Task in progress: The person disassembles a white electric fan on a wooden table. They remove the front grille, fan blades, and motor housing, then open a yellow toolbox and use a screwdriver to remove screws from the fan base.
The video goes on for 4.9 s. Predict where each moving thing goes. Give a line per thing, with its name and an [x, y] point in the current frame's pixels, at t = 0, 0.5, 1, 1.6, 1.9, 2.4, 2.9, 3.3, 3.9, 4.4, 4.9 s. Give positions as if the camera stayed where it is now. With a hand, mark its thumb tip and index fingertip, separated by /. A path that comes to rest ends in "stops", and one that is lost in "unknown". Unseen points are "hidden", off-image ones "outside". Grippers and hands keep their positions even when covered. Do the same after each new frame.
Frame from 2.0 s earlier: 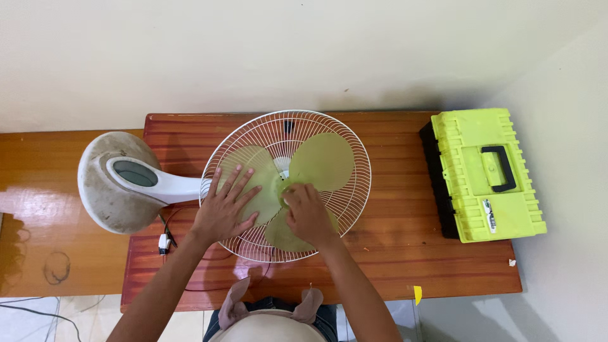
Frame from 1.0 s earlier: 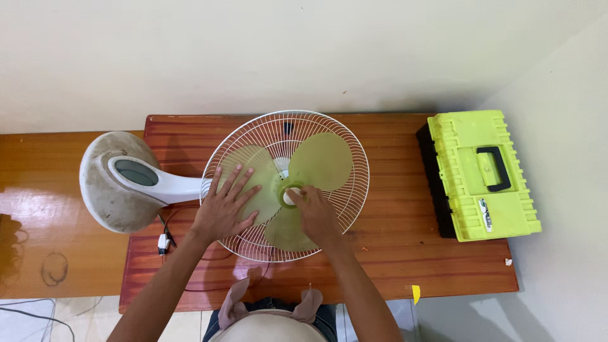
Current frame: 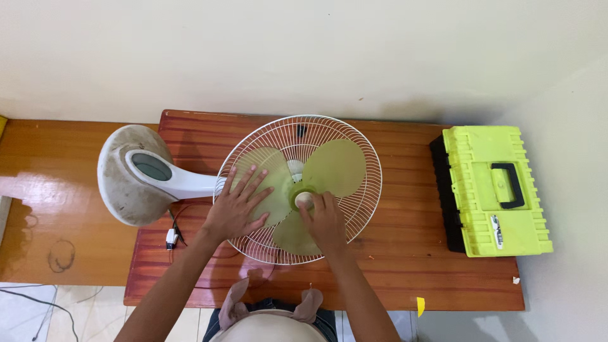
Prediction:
white round blade cap: [304, 200] [305, 199] [307, 201] [305, 203] [312, 208] [287, 220] [288, 223] [358, 216] [345, 226] [394, 221] [397, 228]
left hand: [268, 215]/[272, 187] [269, 214]/[272, 186] [269, 214]/[272, 187] [269, 214]/[272, 186] [269, 216]/[273, 188] [278, 228]/[279, 218] [276, 226]/[280, 217] [285, 232]/[287, 226] [332, 227]/[332, 220] [338, 245]/[340, 237] [321, 244]/[323, 237]
right hand: [300, 208]/[309, 197] [299, 207]/[314, 202] [300, 211]/[312, 204] [304, 212]/[305, 196] [307, 218]/[315, 206] [292, 231]/[294, 219] [295, 225]/[297, 217] [362, 221]/[363, 217] [345, 237]/[348, 229] [388, 225]/[395, 218] [392, 230]/[401, 225]

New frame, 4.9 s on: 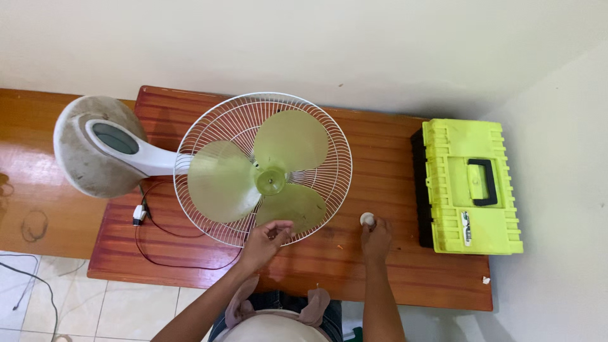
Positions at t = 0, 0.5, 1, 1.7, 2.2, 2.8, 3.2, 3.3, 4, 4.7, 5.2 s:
green three-blade fan propeller: [271, 181] [271, 181] [266, 183] [265, 184] [267, 192] [285, 184] [268, 187] [265, 184] [263, 178] [300, 155] [455, 164]
left hand: [288, 231]/[291, 225] [219, 196]/[221, 186] [197, 176]/[190, 154] [194, 170]/[192, 155] [185, 171]/[186, 161] [235, 196]/[230, 168] [258, 221]/[242, 172] [262, 221]/[247, 168] [210, 184]/[217, 171] [242, 167]/[250, 162] [286, 191]/[291, 180]
right hand: [365, 222]/[375, 217] [314, 195]/[323, 185] [282, 186]/[286, 181] [277, 189]/[282, 183] [280, 194]/[285, 188] [285, 190]/[277, 173] [272, 192]/[253, 184] [269, 187]/[251, 180] [275, 187]/[283, 182] [334, 216]/[336, 207] [445, 223]/[446, 217]

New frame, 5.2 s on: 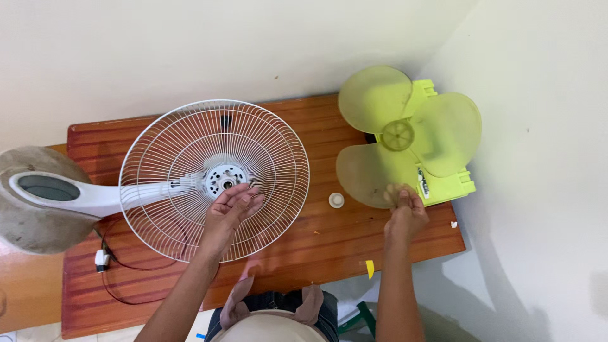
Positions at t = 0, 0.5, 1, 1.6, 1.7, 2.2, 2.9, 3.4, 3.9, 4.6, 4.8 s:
green three-blade fan propeller: [397, 135] [361, 132] [322, 137] [313, 148] [309, 151] stops
white wire fan grille: [226, 181] [229, 185] [219, 195] [222, 193] [221, 194] [217, 197] stops
white star-shaped lock nut: [228, 183] [228, 183] [228, 183] [228, 183] [228, 183] [210, 201] stops
left hand: [244, 197]/[247, 186] [153, 206]/[125, 207] [131, 213]/[126, 210] [128, 211]/[126, 209] [127, 212]/[125, 209] [124, 209]/[112, 197] stops
right hand: [402, 191]/[402, 186] [376, 183]/[376, 178] [343, 180]/[343, 175] [331, 188]/[333, 185] [332, 189]/[338, 187] [202, 209]/[218, 189] [211, 214]/[203, 197] [217, 214]/[210, 192] [205, 211]/[216, 192] [210, 212]/[206, 193] [214, 216]/[206, 195]

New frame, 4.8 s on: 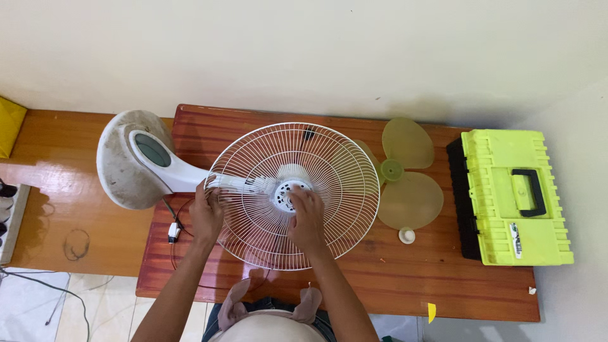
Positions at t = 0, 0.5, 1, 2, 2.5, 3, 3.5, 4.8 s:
right hand: [293, 213]/[292, 193] [291, 213]/[283, 198] [296, 213]/[290, 191] [286, 209]/[292, 194] [284, 208]/[296, 193] [282, 204]/[300, 192] [285, 202]/[304, 190] [288, 218]/[280, 203]

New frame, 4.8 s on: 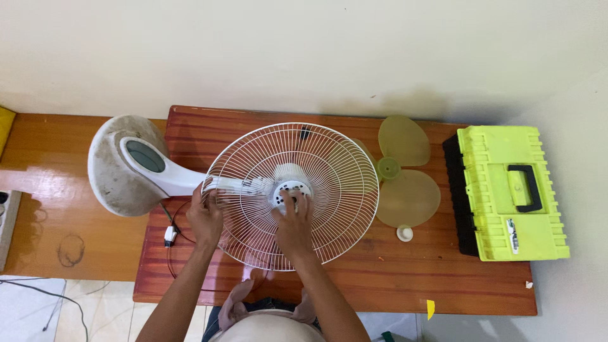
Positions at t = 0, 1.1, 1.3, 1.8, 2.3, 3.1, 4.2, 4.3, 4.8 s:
white wire fan grille: [291, 196] [292, 197] [292, 198] [292, 204] [291, 216] [292, 221] [288, 218] [293, 209] [297, 157]
white star-shaped lock nut: [294, 200] [294, 202] [303, 207] [380, 238] [379, 244] stops
white fan body with base and motor: [184, 181] [184, 181] [184, 181] [188, 183] [188, 186] [191, 186] [186, 186] [186, 184] [199, 168]
left hand: [215, 192]/[209, 180] [216, 192]/[211, 180] [216, 193]/[210, 180] [215, 197]/[207, 185] [216, 204]/[208, 193] [211, 211]/[216, 203] [220, 199]/[223, 188] [216, 182]/[223, 181] [233, 161]/[239, 162]
right hand: [286, 220]/[278, 205] [283, 216]/[288, 195] [294, 221]/[307, 199] [371, 236]/[390, 232] [375, 234]/[369, 238] [368, 233]/[360, 238] [369, 235]/[361, 236] [375, 234]/[368, 233] [392, 205]/[381, 204]

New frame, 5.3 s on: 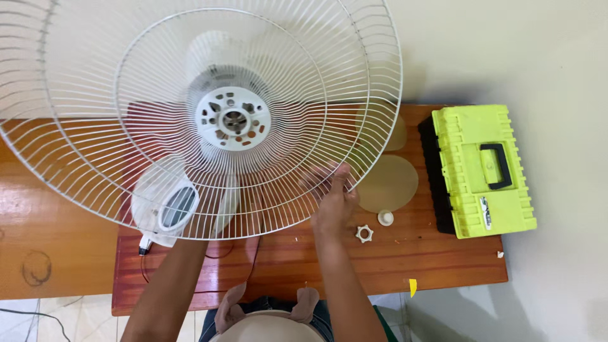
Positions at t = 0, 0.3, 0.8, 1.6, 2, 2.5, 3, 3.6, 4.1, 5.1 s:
white wire fan grille: [233, 119] [212, 127] [162, 139] [141, 152] [127, 178] [220, 254] [260, 264] [277, 242] [280, 234] [300, 205]
white fan body with base and motor: [209, 166] [206, 173] [187, 179] [192, 173] stops
left hand: [219, 163]/[226, 163] [212, 168]/[221, 166] [197, 177]/[210, 173] [62, 224]/[78, 194] [70, 240]/[64, 222] [69, 307]/[109, 272] [172, 272]/[192, 264] [207, 250]/[220, 242] [212, 246]/[223, 238] [181, 257]/[183, 251]
right hand: [346, 166]/[331, 167] [335, 163]/[320, 161] [304, 162]/[292, 160] [299, 165]/[289, 168] [307, 170]/[291, 165] [339, 254]/[335, 243] [287, 279]/[302, 260] [264, 310]/[235, 290] [269, 302]/[240, 283] [279, 270]/[262, 240]

